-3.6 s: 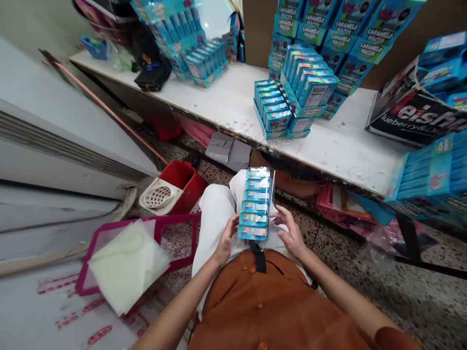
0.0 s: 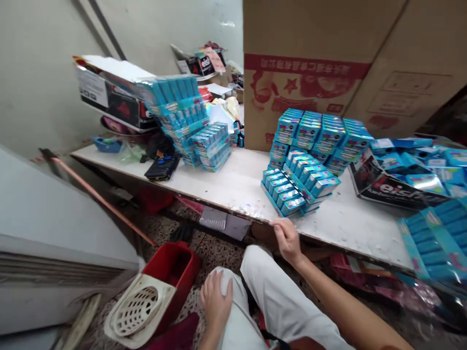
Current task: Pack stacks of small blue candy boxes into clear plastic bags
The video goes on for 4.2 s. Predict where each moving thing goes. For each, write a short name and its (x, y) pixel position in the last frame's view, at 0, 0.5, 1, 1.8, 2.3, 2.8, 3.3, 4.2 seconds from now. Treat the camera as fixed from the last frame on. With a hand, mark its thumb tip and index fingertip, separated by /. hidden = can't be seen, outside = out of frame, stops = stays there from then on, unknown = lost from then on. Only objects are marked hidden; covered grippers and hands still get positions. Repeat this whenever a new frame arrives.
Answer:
pack of blue candy boxes: (282, 192) (282, 192) (283, 196) (281, 266) (314, 332) (309, 331) (303, 331) (303, 331)
left hand: (229, 277)/(224, 268) (260, 180)/(257, 180) (268, 174)/(268, 180) (251, 240)/(251, 238) (281, 289)/(275, 277) unknown
right hand: (275, 227)/(269, 227) (290, 224)/(296, 225) (287, 223)/(296, 220) (318, 327)/(315, 301) outside (333, 291)/(318, 275) (300, 263)/(288, 256) (306, 266)/(297, 261)

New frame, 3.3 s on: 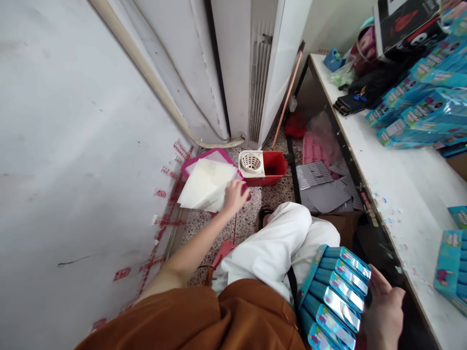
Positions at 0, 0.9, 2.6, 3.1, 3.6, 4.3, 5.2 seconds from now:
clear plastic bag: hidden (212, 183) (413, 199) (398, 214) (388, 224) (349, 203) (344, 230)
left hand: (251, 192)/(249, 186) (217, 191)/(216, 194) (351, 227)/(442, 267) unknown
right hand: (399, 288)/(372, 268) (405, 299)/(384, 282) unknown

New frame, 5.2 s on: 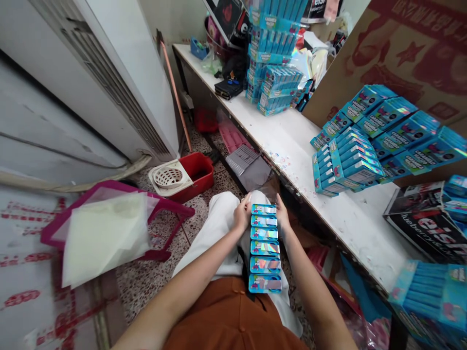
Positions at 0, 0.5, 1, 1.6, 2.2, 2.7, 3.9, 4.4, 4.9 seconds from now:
pack of blue candy boxes: (264, 248) (272, 264) (267, 253) (271, 246) (274, 243) (274, 241) (270, 244) (266, 250) (268, 247)
clear plastic bag: (261, 192) (268, 201) (268, 197) (269, 195) (272, 194) (272, 193) (267, 191) (267, 219) (267, 230)
left hand: (250, 204)/(250, 194) (261, 209)/(255, 199) (252, 216)/(255, 206) (258, 206)/(257, 206) (260, 203)/(262, 204) (259, 203)/(261, 204) (252, 215)/(249, 220) (245, 251)/(241, 257) (249, 258)/(242, 267)

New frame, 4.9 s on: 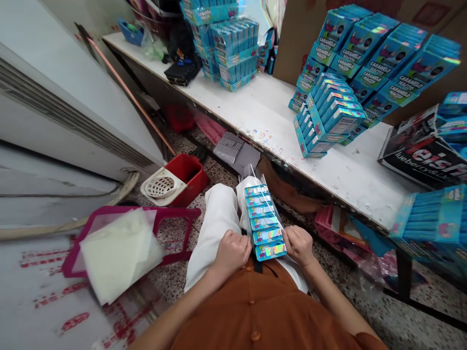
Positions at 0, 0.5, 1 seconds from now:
clear plastic bag: (261, 208) (262, 214) (264, 220)
left hand: (249, 238)/(245, 247) (251, 246)/(248, 249) (254, 256)/(257, 252)
right hand: (283, 233)/(283, 238) (286, 240)/(284, 242) (290, 249)/(281, 240)

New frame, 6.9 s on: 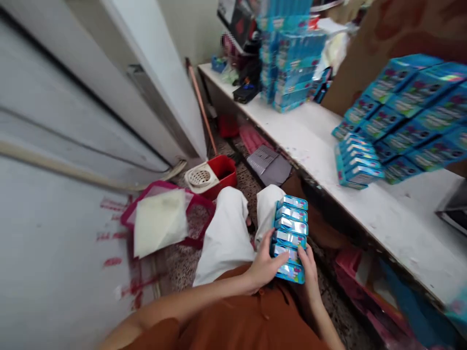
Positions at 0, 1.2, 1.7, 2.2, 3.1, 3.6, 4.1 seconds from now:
clear plastic bag: hidden hidden hidden hidden (264, 176) (292, 165) (290, 174)
right hand: (301, 248)/(299, 239) (315, 232)/(301, 231) (326, 228)/(312, 226) (267, 192)/(264, 180) (275, 182)/(284, 188) (309, 166)/(317, 163) (307, 193)/(302, 182)

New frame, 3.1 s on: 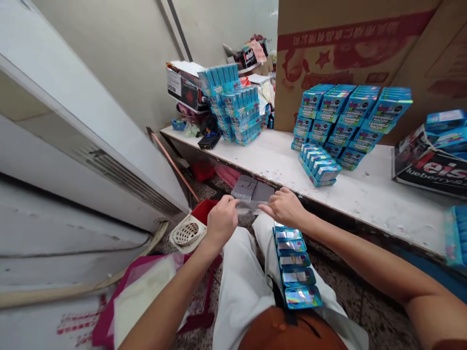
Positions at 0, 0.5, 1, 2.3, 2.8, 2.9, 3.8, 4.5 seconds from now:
pack of blue candy boxes: (296, 266) (296, 266) (296, 266) (295, 260) (287, 261) (287, 259) (296, 247) (287, 249)
clear plastic bag: (248, 207) (269, 187) (272, 194) (278, 212) (276, 215) (277, 214) (284, 208) (277, 201)
left hand: (233, 207)/(240, 202) (252, 188)/(259, 185) (262, 213)/(266, 198) (271, 223)/(267, 215) (269, 233)/(270, 227) (267, 228)/(265, 224) (276, 215)/(279, 215) (272, 215)/(274, 216)
right hand: (259, 209)/(271, 210) (282, 182)/(288, 177) (294, 205)/(286, 196) (291, 223)/(288, 210) (298, 234)/(292, 222) (299, 230)/(296, 225) (296, 215)/(293, 214) (299, 217)/(291, 214)

